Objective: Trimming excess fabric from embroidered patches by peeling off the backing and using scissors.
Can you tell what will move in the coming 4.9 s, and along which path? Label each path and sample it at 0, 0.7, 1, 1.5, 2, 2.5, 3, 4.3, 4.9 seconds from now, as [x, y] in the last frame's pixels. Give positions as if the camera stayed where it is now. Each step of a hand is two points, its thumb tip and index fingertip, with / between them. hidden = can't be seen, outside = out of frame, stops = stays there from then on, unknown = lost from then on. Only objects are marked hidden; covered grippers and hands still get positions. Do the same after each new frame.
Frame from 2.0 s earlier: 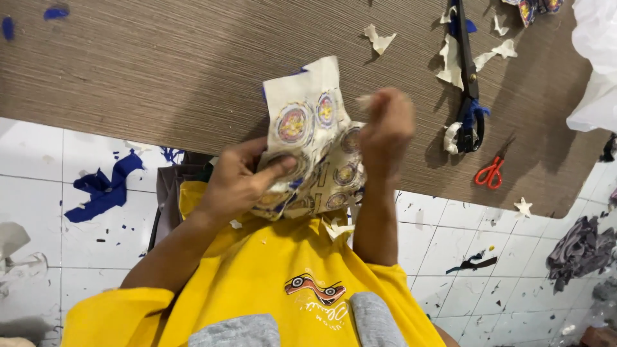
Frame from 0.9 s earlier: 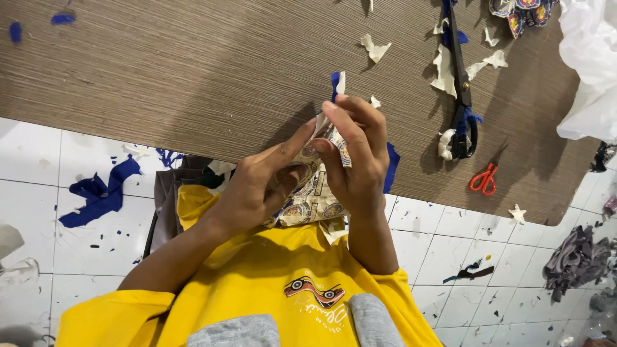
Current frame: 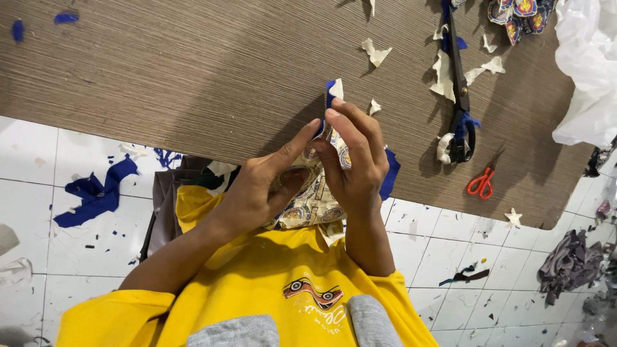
blue fabric sheet with embroidered patches: [320, 173] [317, 175] [319, 179] [310, 157] [298, 154] [278, 136] [278, 129] [280, 104] [281, 98]
long torn strip of cream backing: hidden hidden hidden [363, 145] [344, 105] [418, 87] [460, 67] stops
left hand: [302, 175]/[313, 125] [305, 162]/[314, 152] [311, 167]/[318, 161] [278, 129]/[292, 145] [284, 153]/[270, 121] [235, 106]/[216, 102] [245, 65]/[247, 25] [303, 18]/outside [321, 21]/outside
right hand: [314, 139]/[328, 111] [315, 148]/[324, 144] [332, 161]/[314, 163] [422, 180]/[421, 181] [323, 134]/[324, 126] [438, 95]/[430, 117] [309, 110]/[317, 79] [319, 99]/[312, 80] [305, 60]/[308, 68]

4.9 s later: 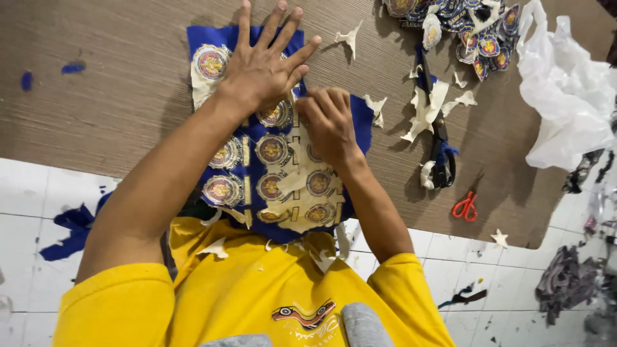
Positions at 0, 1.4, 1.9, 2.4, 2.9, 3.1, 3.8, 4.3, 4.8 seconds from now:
blue fabric sheet with embroidered patches: [275, 135] [291, 129] [288, 128] [280, 118] [279, 121] stops
left hand: [310, 67]/[321, 35] [343, 97]/[354, 63] [345, 103]/[352, 83] [336, 111]/[343, 87] stops
right hand: [296, 102]/[299, 109] [339, 106]/[342, 104] [456, 105]/[456, 91] [354, 83]/[356, 73] [350, 71]/[355, 73] [353, 78]/[351, 78] [355, 72]/[358, 64] [358, 74]/[359, 75] [353, 75]/[355, 70]

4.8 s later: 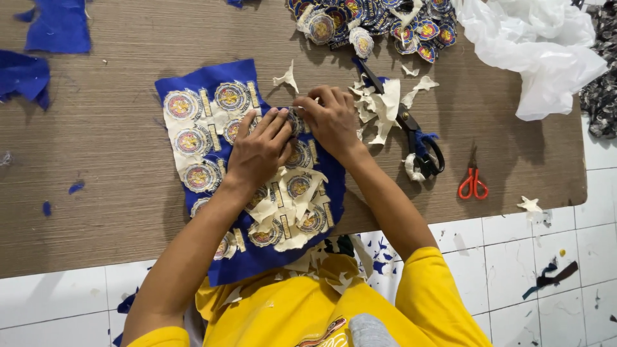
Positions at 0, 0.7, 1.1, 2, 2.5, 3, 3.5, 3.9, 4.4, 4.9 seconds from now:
blue fabric sheet with embroidered patches: [250, 172] [249, 171] [249, 171] [250, 170] [247, 169] [251, 173] [264, 178] [267, 176] [264, 156] [259, 152]
left hand: [291, 141]/[291, 122] [297, 139]/[291, 125] [296, 138]/[291, 121] [291, 137]/[293, 124] [270, 129]/[281, 110] [281, 141]/[286, 113] [300, 144]/[308, 120] [301, 139]/[309, 115] [287, 106]/[289, 81] unknown
right hand: [297, 109]/[297, 103] [293, 110]/[298, 106] [309, 130]/[323, 133] [304, 78]/[314, 90] [290, 177]/[280, 171] [272, 182]/[276, 184] [295, 217]/[292, 215] [301, 222]/[291, 222] [341, 324]/[333, 324] [320, 212]/[312, 190]

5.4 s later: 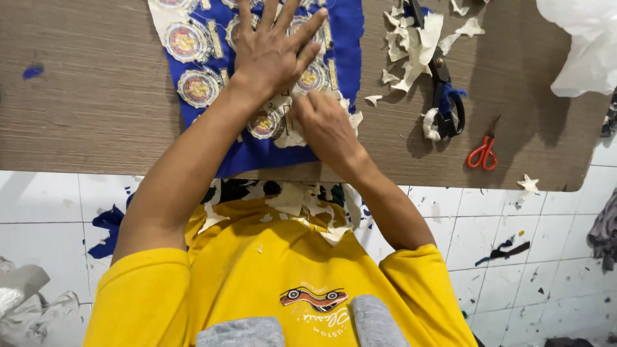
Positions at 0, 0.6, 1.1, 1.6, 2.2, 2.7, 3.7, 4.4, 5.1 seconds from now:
blue fabric sheet with embroidered patches: [260, 63] [258, 56] [256, 57] [253, 68] [252, 65] [252, 60] [273, 45] [277, 54] [271, 56]
left hand: [321, 44]/[325, 6] [316, 38]/outside [312, 44]/[326, 8] [325, 55]/[342, 18] [313, 125]/[305, 55] [310, 110]/[304, 48] [287, 154]/[300, 101] [280, 141]/[305, 82] [303, 83]/[308, 42]
right hand: [292, 122]/[295, 128] [296, 111]/[301, 85] [308, 103]/[317, 119] [329, 132]/[332, 125] [314, 94]/[314, 98] [375, 78]/[382, 92] [292, 131]/[295, 130] [331, 161]/[321, 159] [293, 128]/[296, 135]

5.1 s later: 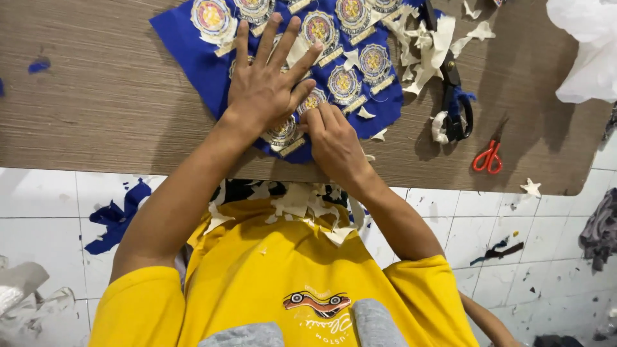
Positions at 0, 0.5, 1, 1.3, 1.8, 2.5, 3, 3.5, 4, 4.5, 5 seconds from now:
blue fabric sheet with embroidered patches: [284, 53] [286, 46] [283, 52] [305, 54] [320, 74] [319, 73] [325, 85] [327, 80] [325, 76] [329, 80] [325, 81]
left hand: [317, 81]/[322, 40] [319, 70]/[318, 23] [323, 86]/[321, 31] [290, 56]/[285, 15] [236, 66]/[236, 41] [248, 75]/[255, 29] [244, 74]/[263, 33] [266, 103]/[250, 72] [270, 118]/[209, 60] [269, 123]/[227, 60] [270, 124]/[249, 74]
right hand: [304, 127]/[307, 134] [304, 128]/[317, 122] [380, 98]/[383, 115] [317, 128]/[320, 96] [326, 128]/[337, 111] [266, 115]/[263, 98] [248, 206]/[260, 210] [270, 87]/[263, 76] [259, 67]/[257, 69] [259, 73]/[259, 74] outside

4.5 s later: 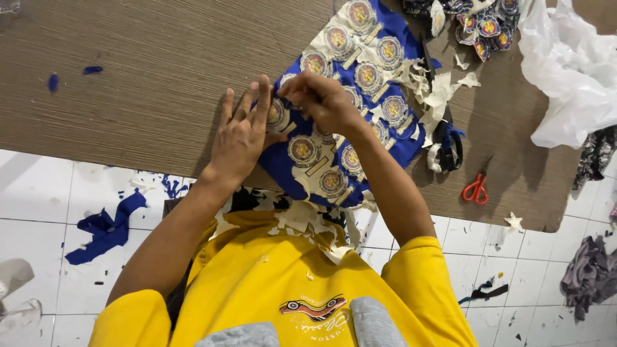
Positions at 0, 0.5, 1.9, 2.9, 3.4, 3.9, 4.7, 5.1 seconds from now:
blue fabric sheet with embroidered patches: [347, 106] [343, 107] [322, 107] [320, 101] [320, 101] [322, 102] [327, 89] [327, 86]
left hand: [288, 139]/[263, 81] [289, 139]/[280, 94] [318, 72]/[325, 43] [337, 62]/[339, 31] [335, 63]/[332, 28] [335, 57]/[333, 24] [344, 64]/[347, 38] [355, 83]/[365, 54]
right hand: [289, 94]/[288, 95] [393, 18]/[397, 5] [344, 177]/[346, 171] [319, 177]/[335, 185] [334, 94]/[326, 93] [351, 139]/[351, 144] [334, 122]/[339, 123] [301, 173]/[306, 177]

